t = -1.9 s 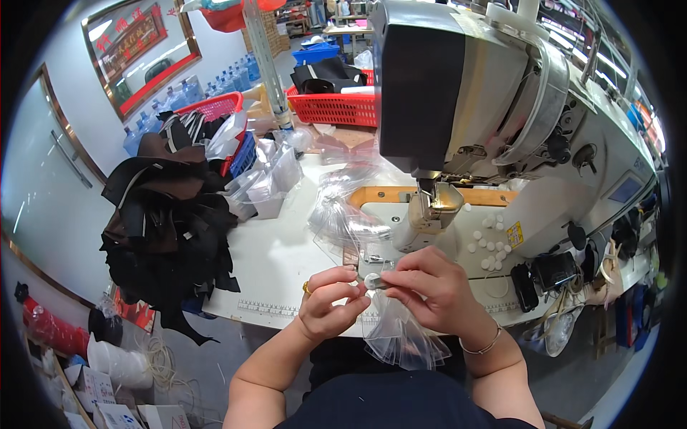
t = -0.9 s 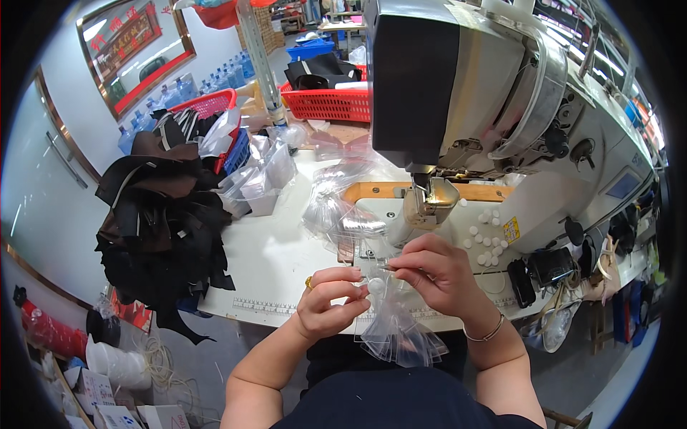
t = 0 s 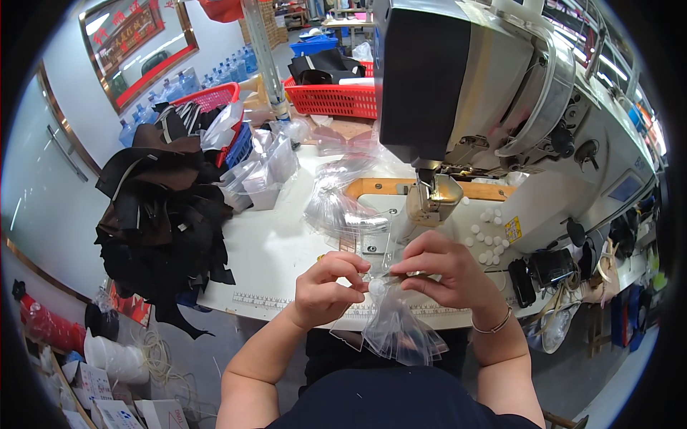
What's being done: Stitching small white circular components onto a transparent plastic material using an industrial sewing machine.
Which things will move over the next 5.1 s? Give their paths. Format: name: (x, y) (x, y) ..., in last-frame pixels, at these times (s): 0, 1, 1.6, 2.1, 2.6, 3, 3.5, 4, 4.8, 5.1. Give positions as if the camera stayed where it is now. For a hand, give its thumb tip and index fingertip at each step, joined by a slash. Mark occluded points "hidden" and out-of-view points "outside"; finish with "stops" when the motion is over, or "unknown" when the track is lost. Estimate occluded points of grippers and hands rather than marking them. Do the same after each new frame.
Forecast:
metal thread snips: (399, 277) (395, 283) (410, 279) (405, 269) (400, 269) (422, 258) (430, 263) (484, 279) (469, 240) (495, 246)
clear plastic strip with white dot: (375, 282) (371, 277) (364, 272) (364, 271) (367, 272) (356, 259) (304, 239) (326, 190) hidden hidden
small white disc: hidden hidden hidden hidden hidden hidden hidden hidden (463, 236) (477, 242)
left hand: (367, 292)/(359, 297) (362, 282)/(357, 288) (356, 278)/(351, 284) (355, 277)/(351, 284) (358, 278)/(354, 285) (334, 262)/(339, 251) (296, 234)/(303, 226) (320, 184)/(315, 176) (406, 264)/(408, 257) (468, 258)/(473, 245)
right hand: (405, 287)/(401, 272) (388, 300)/(385, 274) (386, 288)/(388, 260) (391, 281)/(392, 244) (389, 281)/(395, 265) (406, 263)/(414, 248) (420, 266)/(425, 254) (478, 284)/(481, 278) (466, 241)/(471, 242) (479, 243)/(478, 246)

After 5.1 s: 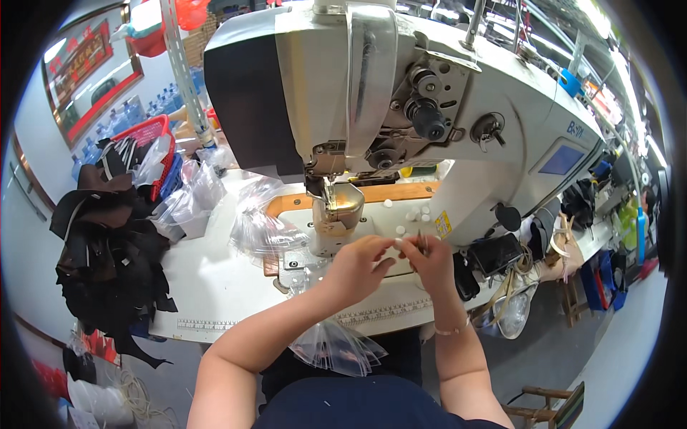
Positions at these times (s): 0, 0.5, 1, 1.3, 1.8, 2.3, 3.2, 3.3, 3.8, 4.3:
metal thread snips: (422, 243) (420, 267) (407, 275) (421, 249) (387, 275) (390, 278) (394, 278) (395, 278) (418, 258) (429, 262)
small white disc: (398, 242) (396, 265) (387, 263) (373, 256) (369, 272) (372, 274) (376, 274) (377, 274) (386, 245) hidden
left hand: (388, 261)/(391, 247) (387, 275)/(391, 266) (380, 266)/(380, 259) (368, 256)/(370, 255) (362, 276)/(364, 269) (363, 280)/(365, 273) (371, 275)/(369, 270) (370, 274)/(369, 271) (385, 240)/(389, 234) (409, 256)/(408, 240)
right hand: (402, 244)/(404, 246) (395, 272)/(396, 270) (386, 268)/(392, 270) (401, 252)/(404, 254) (370, 276)/(373, 276) (370, 279)/(374, 279) (377, 278)/(380, 275) (379, 277)/(381, 276) (414, 255)/(417, 252) (416, 248)/(415, 248)

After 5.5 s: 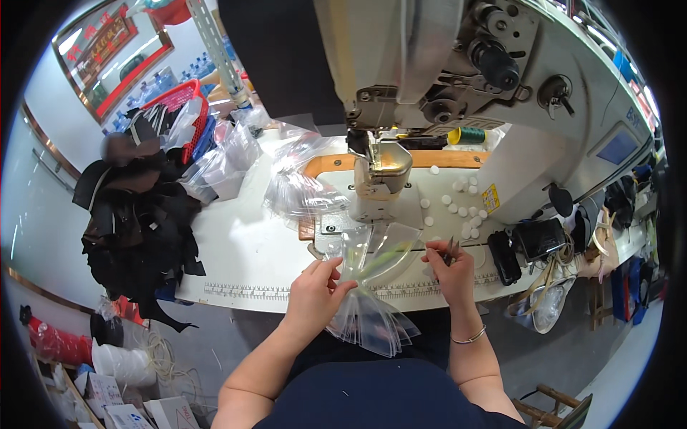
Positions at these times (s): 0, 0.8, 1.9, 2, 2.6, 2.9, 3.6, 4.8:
metal thread snips: (450, 253) (491, 259) (360, 264) (360, 265) (367, 273) (366, 274) (367, 277) hidden
clear plastic strip: hidden (327, 354) (324, 280) (324, 281) (329, 285) (330, 286) (335, 288) (359, 225)
small white disc: (426, 251) (461, 254) (318, 279) (318, 279) (324, 288) (324, 287) (328, 289) (352, 218)
left hand: (354, 285)/(344, 263) (312, 311)/(314, 301) (318, 286)/(320, 280) (316, 284)/(318, 278) (320, 281)/(320, 280) (322, 282)/(320, 280) (329, 286)/(324, 281) (348, 218)/(349, 219)
right hand: (431, 253)/(430, 248) (469, 250)/(471, 242) (333, 280)/(337, 279) (333, 280)/(337, 279) (341, 291)/(337, 281) (340, 292)/(336, 282) (340, 290)/(345, 288) (413, 194)/(409, 188)

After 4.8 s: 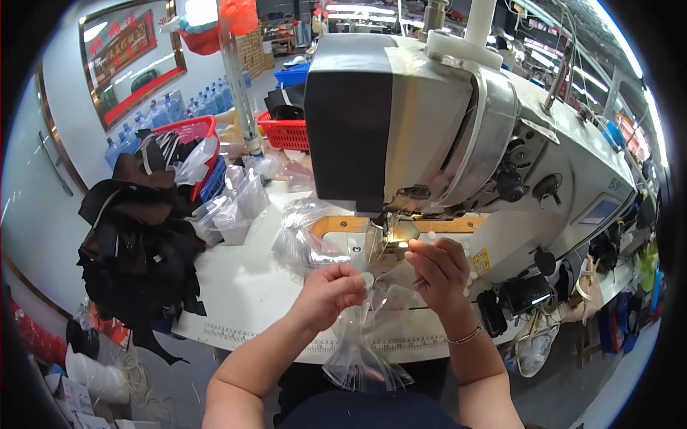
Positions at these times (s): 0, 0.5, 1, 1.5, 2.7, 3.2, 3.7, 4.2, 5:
clear plastic strip: (367, 285) (378, 269) (379, 250) (379, 247) (384, 248) (387, 245) (377, 240) (386, 244) (388, 242)
small white disc: (366, 280) (378, 262) hidden hidden hidden hidden hidden hidden hidden
left hand: (358, 278)/(358, 279) (372, 261)/(369, 261) (371, 236)/(374, 236) (370, 234)/(372, 236) (374, 237)/(371, 239) (378, 239)/(371, 238) (353, 231)/(349, 210) (379, 235)/(382, 223) (371, 235)/(376, 227)
right hand: (417, 260)/(414, 255) (427, 240)/(420, 233) (430, 231)/(427, 223) (433, 236)/(433, 234) (426, 256)/(428, 262) (436, 228)/(442, 233) (443, 210)/(446, 205) (414, 259)/(407, 245) (420, 240)/(409, 230)

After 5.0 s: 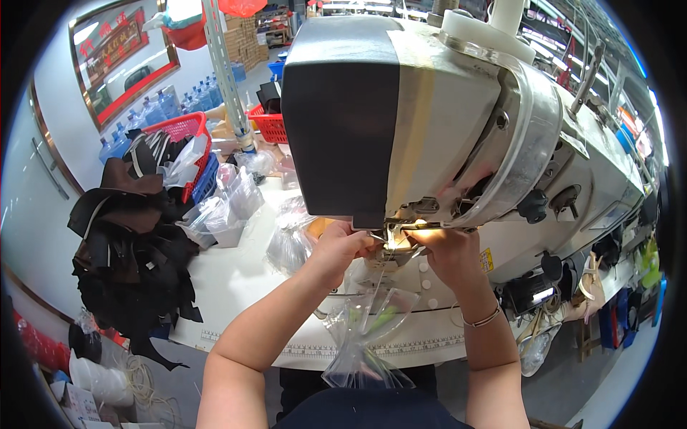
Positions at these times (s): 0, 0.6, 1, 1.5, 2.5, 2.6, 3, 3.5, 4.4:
left hand: (371, 240)/(376, 230) (371, 239)/(373, 237) (367, 240)/(370, 242) (375, 246)/(379, 247) (365, 234)/(360, 212) (376, 242)/(376, 216) (368, 241)/(373, 229) (367, 244)/(369, 240) (366, 241)/(368, 238)
right hand: (423, 243)/(411, 233) (408, 276)/(403, 271) (418, 266)/(414, 259) (429, 260)/(418, 252) (437, 238)/(430, 228) (447, 243)/(443, 230) (416, 280)/(407, 262) (428, 259)/(419, 247) (416, 273)/(415, 275)

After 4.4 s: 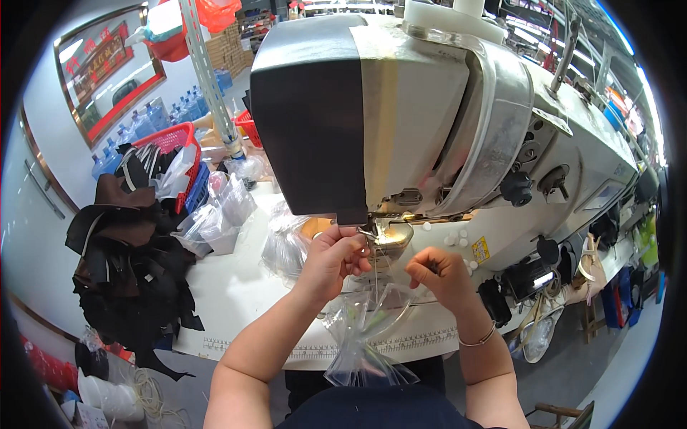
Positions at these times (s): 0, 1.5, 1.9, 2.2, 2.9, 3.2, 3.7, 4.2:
metal thread snips: hidden (467, 230) (346, 300) (301, 297) (351, 350) (325, 323) (330, 331) (330, 333)
clear plastic strip: (378, 247) (355, 236) (290, 278) (294, 299) (315, 317) (309, 324) (318, 332) (318, 327)
small white disc: hidden hidden (287, 276) (294, 301) (315, 317) (310, 325) (319, 335) (320, 332)
left hand: (357, 238)/(359, 235) (341, 214)/(337, 214) (279, 284)/(274, 264) (289, 309)/(285, 288) (303, 326)/(314, 334) (303, 329)/(310, 340) (313, 342)/(310, 350) (313, 338)/(311, 348)
right hand: (409, 267)/(409, 269) (458, 243)/(460, 223) (347, 309)/(344, 288) (317, 307)/(312, 289) (352, 360)/(350, 342) (333, 335)/(331, 315) (340, 341)/(332, 326) (346, 338)/(337, 326)

